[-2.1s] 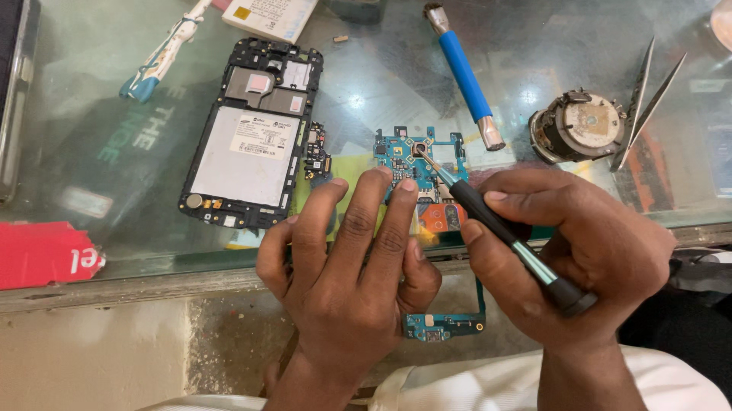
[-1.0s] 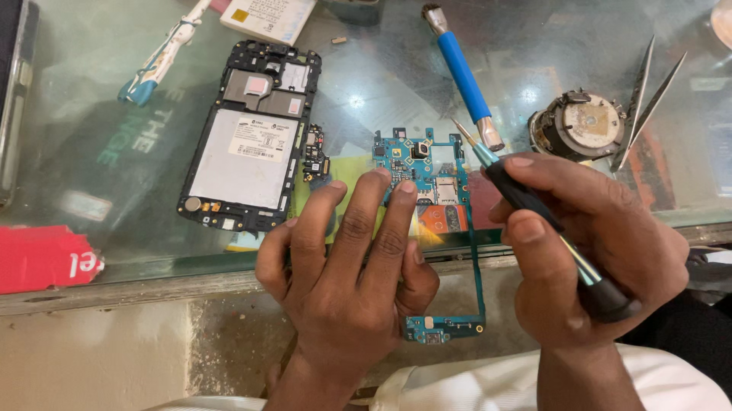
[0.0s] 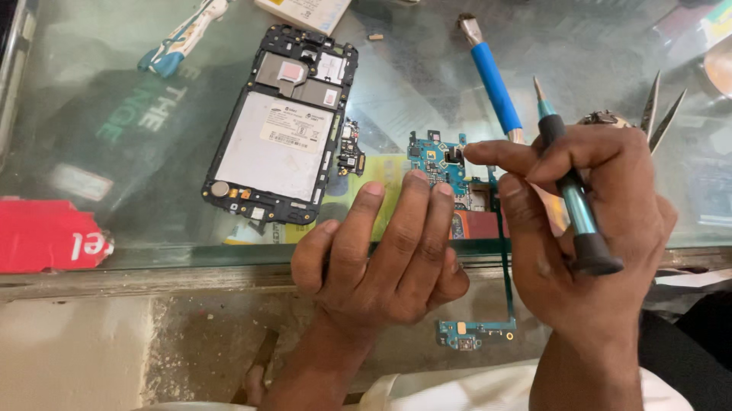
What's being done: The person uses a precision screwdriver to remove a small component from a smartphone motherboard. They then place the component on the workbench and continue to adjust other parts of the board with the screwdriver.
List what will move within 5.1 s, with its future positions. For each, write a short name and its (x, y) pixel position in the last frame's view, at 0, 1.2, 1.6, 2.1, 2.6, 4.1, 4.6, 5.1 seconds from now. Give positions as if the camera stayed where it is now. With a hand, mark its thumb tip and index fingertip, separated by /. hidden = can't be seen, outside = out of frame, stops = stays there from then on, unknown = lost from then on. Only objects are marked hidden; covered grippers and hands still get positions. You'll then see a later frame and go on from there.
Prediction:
black and teal precision screwdriver: (567, 183) (534, 184) (517, 181) (610, 193) (570, 243) (539, 243) stops
blue smartphone motherboard: (453, 176) (451, 177) (449, 176) (443, 178) (437, 179) stops
left hand: (437, 252)/(439, 182) (431, 249)/(433, 183) (431, 246)/(434, 181) (433, 242)/(423, 183) (424, 247)/(416, 183) (420, 244)/(412, 184) stops
right hand: (507, 163)/(544, 163) (511, 187)/(510, 189) (488, 200)/(494, 185) (560, 214)/(583, 199) (540, 216)/(554, 181) (499, 220)/(532, 206) (501, 221)/(531, 210) (499, 221)/(531, 213)

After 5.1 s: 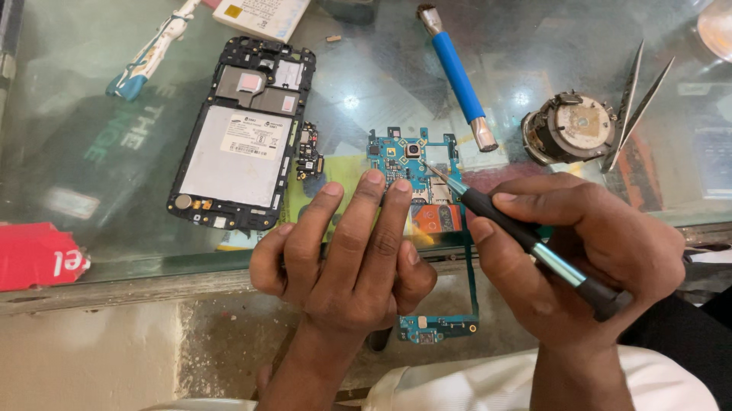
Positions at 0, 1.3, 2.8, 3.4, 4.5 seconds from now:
black and teal precision screwdriver: (522, 234) (511, 228) (570, 220) (560, 228) (572, 246)
right hand: (482, 211)/(515, 202) (477, 203)/(508, 192) (538, 181)/(543, 163) (501, 191)/(526, 174) (563, 191)/(543, 182)

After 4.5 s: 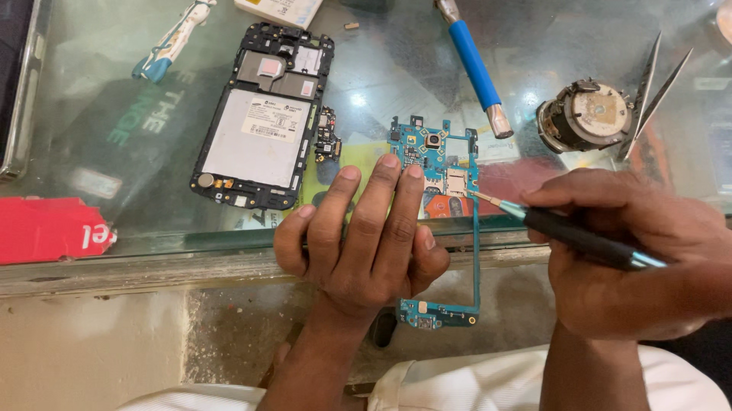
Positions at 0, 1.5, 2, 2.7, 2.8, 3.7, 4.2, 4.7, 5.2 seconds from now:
black and teal precision screwdriver: (583, 237) (507, 227) (507, 231) (501, 229) (500, 230) (505, 228) (497, 227) (506, 229) (494, 221)
right hand: (575, 183)/(555, 174) (464, 201)/(501, 181) (472, 209)/(500, 184) (467, 205)/(498, 187) (466, 205)/(498, 188) (470, 203)/(502, 190) (461, 201)/(498, 187) (477, 206)/(503, 174) (467, 205)/(492, 179)

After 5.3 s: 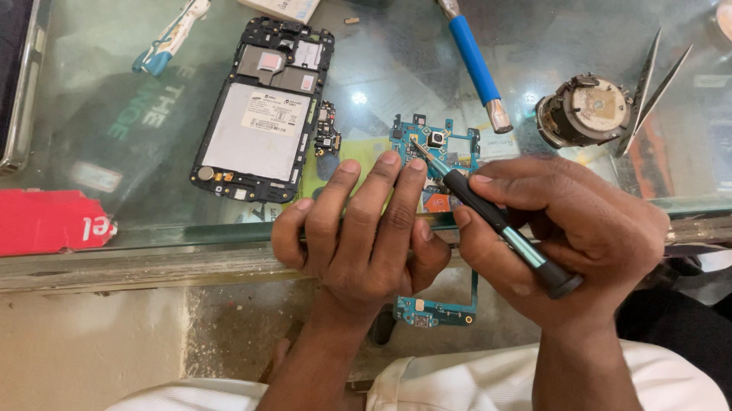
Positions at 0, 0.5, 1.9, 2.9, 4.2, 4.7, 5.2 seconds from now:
black and teal precision screwdriver: (492, 216) (484, 214) (489, 211) (547, 194) (501, 193) (507, 194) (523, 188)
left hand: (422, 218)/(412, 158) (416, 215)/(412, 157) (414, 211)/(409, 156) (417, 219)/(408, 164) (419, 222)/(411, 164) (418, 217)/(393, 194) (417, 217)/(393, 198)
right hand: (465, 203)/(491, 179) (460, 194)/(484, 176) (454, 183)/(482, 167) (554, 176)/(534, 150) (476, 182)/(506, 153) (484, 181)/(514, 156) (502, 180)/(522, 150)

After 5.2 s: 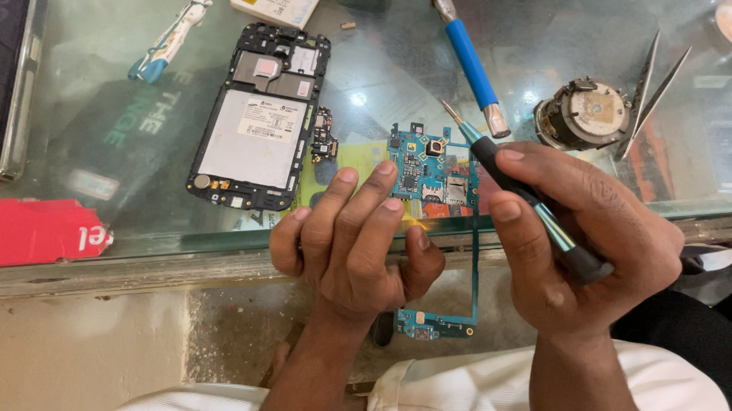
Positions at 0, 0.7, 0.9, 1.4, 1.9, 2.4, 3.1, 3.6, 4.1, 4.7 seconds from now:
black and teal precision screwdriver: (522, 192) (523, 226) (521, 227) (506, 234) (504, 236) (502, 234) (490, 237) (505, 237) stops
left hand: (416, 221)/(392, 203) (416, 228)/(407, 174) stops
right hand: (501, 184)/(521, 154) (496, 197)/(517, 171) (496, 202)/(517, 176) (485, 215)/(507, 191) (482, 218)/(507, 195) (473, 198)/(501, 186) (466, 216)/(488, 185) (472, 208)/(500, 188) stops

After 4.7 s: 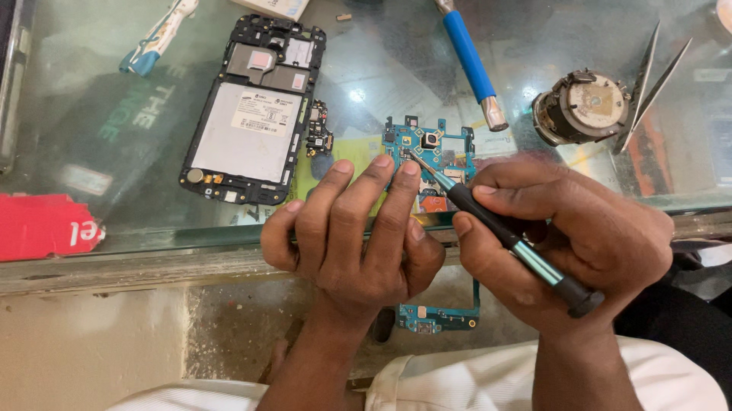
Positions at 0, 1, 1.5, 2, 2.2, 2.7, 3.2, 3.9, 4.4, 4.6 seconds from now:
black and teal precision screwdriver: (500, 229) (523, 235) (514, 235) (501, 240) (495, 239) (498, 240) (494, 235) (495, 236) (553, 224) (579, 208)
right hand: (470, 200)/(498, 186) (484, 206)/(518, 195) (482, 209)/(510, 197) (471, 204)/(495, 191) (469, 212)/(494, 198) (468, 210)/(496, 194) (470, 208)/(497, 192) (443, 187)/(475, 172) (514, 208)/(546, 204) (553, 213)/(564, 182)

